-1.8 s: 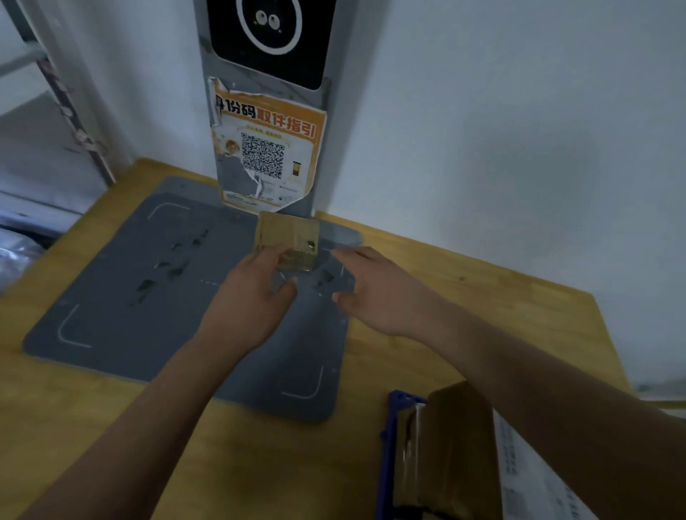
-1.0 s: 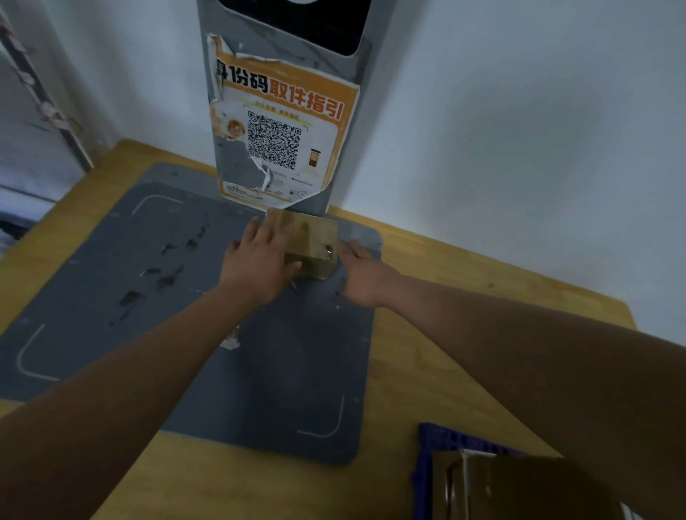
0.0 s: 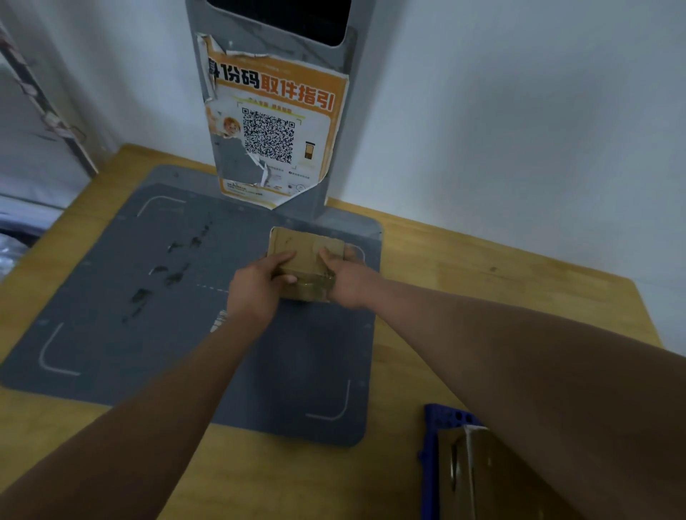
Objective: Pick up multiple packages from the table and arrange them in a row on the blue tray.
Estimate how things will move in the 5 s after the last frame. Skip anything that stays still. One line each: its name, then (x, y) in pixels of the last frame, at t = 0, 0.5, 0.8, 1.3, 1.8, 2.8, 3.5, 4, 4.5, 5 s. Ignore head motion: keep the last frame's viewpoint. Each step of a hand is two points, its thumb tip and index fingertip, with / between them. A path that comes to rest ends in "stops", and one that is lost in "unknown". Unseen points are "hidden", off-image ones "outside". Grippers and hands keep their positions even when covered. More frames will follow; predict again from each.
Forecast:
small taped brown cardboard box: (305, 264) (338, 237) (418, 230) (663, 246) outside outside outside outside outside outside
left hand: (293, 279)/(292, 254) (317, 203)/(278, 207) (399, 189)/(349, 213) (685, 272)/(617, 216) outside outside outside outside outside outside
right hand: (328, 292)/(322, 245) (358, 250)/(398, 195) (438, 251)/(459, 195) outside outside outside outside outside outside outside

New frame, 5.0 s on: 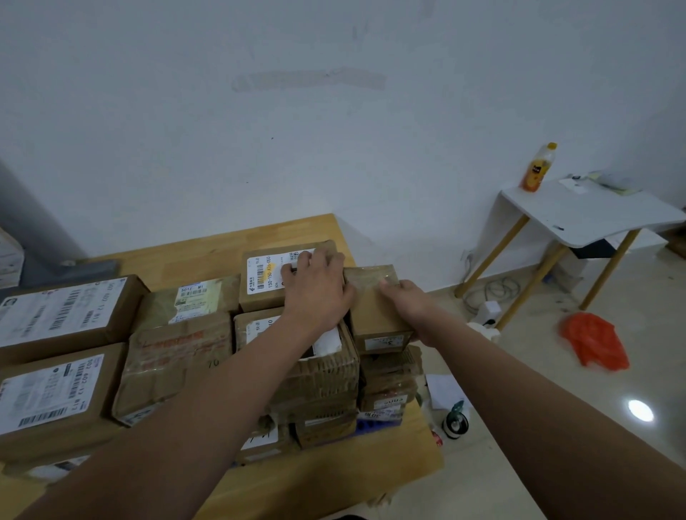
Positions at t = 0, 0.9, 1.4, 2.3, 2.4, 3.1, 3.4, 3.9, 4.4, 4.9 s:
left hand: (350, 279)/(338, 258) (353, 276)/(334, 244) (362, 287)/(343, 255) (360, 289)/(344, 257) (360, 288)/(343, 258) (358, 289)/(343, 258) (355, 289)/(341, 255) (329, 275)/(316, 248) (214, 285)/(199, 258) outside
right hand: (381, 276)/(387, 289) (408, 271)/(390, 287) (403, 325)/(380, 343) (400, 329)/(391, 342) (399, 328)/(390, 339) (407, 314)/(400, 323) (398, 298)/(389, 295) (390, 243)/(400, 230) (251, 258)/(252, 230) (122, 305)/(127, 274)

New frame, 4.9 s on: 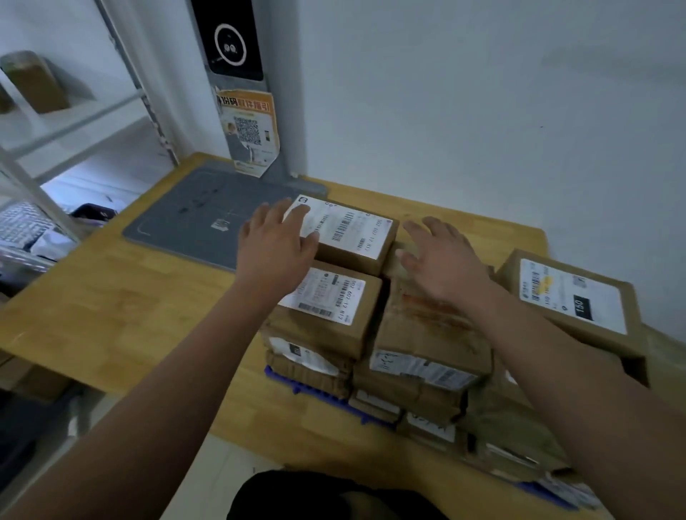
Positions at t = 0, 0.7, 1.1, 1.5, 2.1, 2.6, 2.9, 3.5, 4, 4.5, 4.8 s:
left hand: (310, 230)/(302, 205) (287, 228)/(285, 213) (270, 223)/(272, 210) (275, 279)/(278, 255) (282, 302)/(278, 274) (252, 243)/(257, 238) (272, 235)/(278, 221) (274, 220)/(276, 204) (356, 239)/(371, 223) (435, 258)/(447, 245) (449, 274)/(444, 249)
right hand: (403, 249)/(408, 221) (363, 231)/(379, 214) (361, 230)/(377, 213) (366, 229)/(379, 212) (380, 227)/(401, 211) (405, 230)/(423, 218) (408, 239)/(424, 237) (421, 237)/(441, 228) (424, 248)/(440, 241) (424, 299)/(446, 291) (421, 311)/(441, 301)

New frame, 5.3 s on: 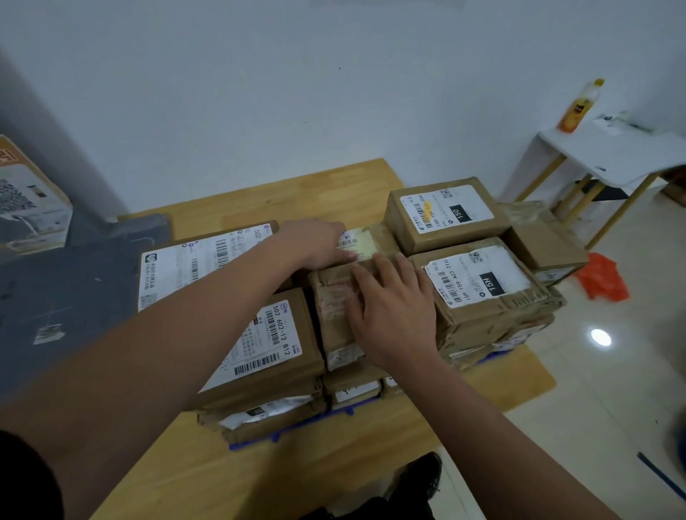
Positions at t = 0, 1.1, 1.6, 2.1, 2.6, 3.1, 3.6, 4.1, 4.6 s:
left hand: (356, 252)/(337, 231) (442, 202)/(423, 182) (447, 205)/(419, 184) (442, 204)/(431, 177) (464, 205)/(438, 178) (502, 190)/(479, 165) (504, 202)/(480, 174) (508, 202)/(481, 177) (508, 202)/(484, 183)
right hand: (353, 291)/(361, 271) (455, 285)/(449, 270) (454, 287)/(447, 277) (447, 308)/(443, 263) (452, 333)/(444, 262) (500, 272)/(495, 234) (551, 227)/(553, 213) (584, 221)/(551, 223) (583, 234)/(538, 246)

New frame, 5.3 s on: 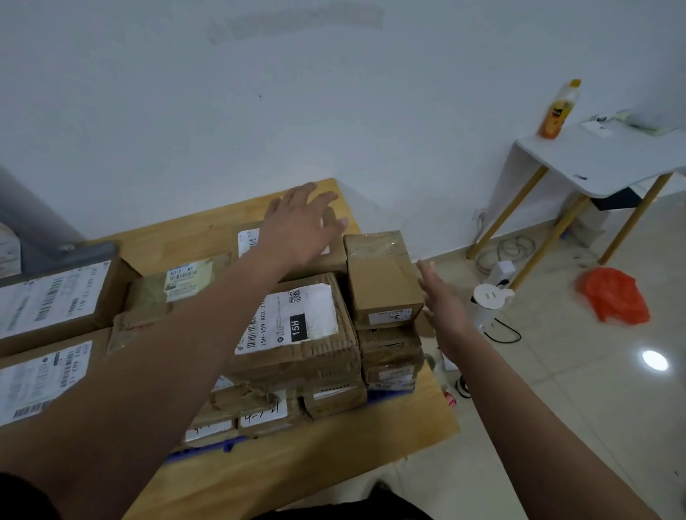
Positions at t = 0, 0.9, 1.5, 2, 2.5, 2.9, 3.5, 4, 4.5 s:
left hand: (343, 216)/(335, 191) (153, 295)/(144, 261) (5, 363)/(13, 309) (30, 377)/(39, 328) (13, 343)/(7, 314) (7, 334)/(14, 313) (13, 330)/(22, 319) (3, 333)/(18, 318) outside/(18, 303)
right hand: (425, 261)/(418, 259) (235, 286)/(239, 241) (19, 341)/(43, 288) (41, 351)/(68, 298) (9, 346)/(44, 293) outside/(43, 292) (2, 343)/(54, 292) outside/(44, 292) outside/(43, 284)

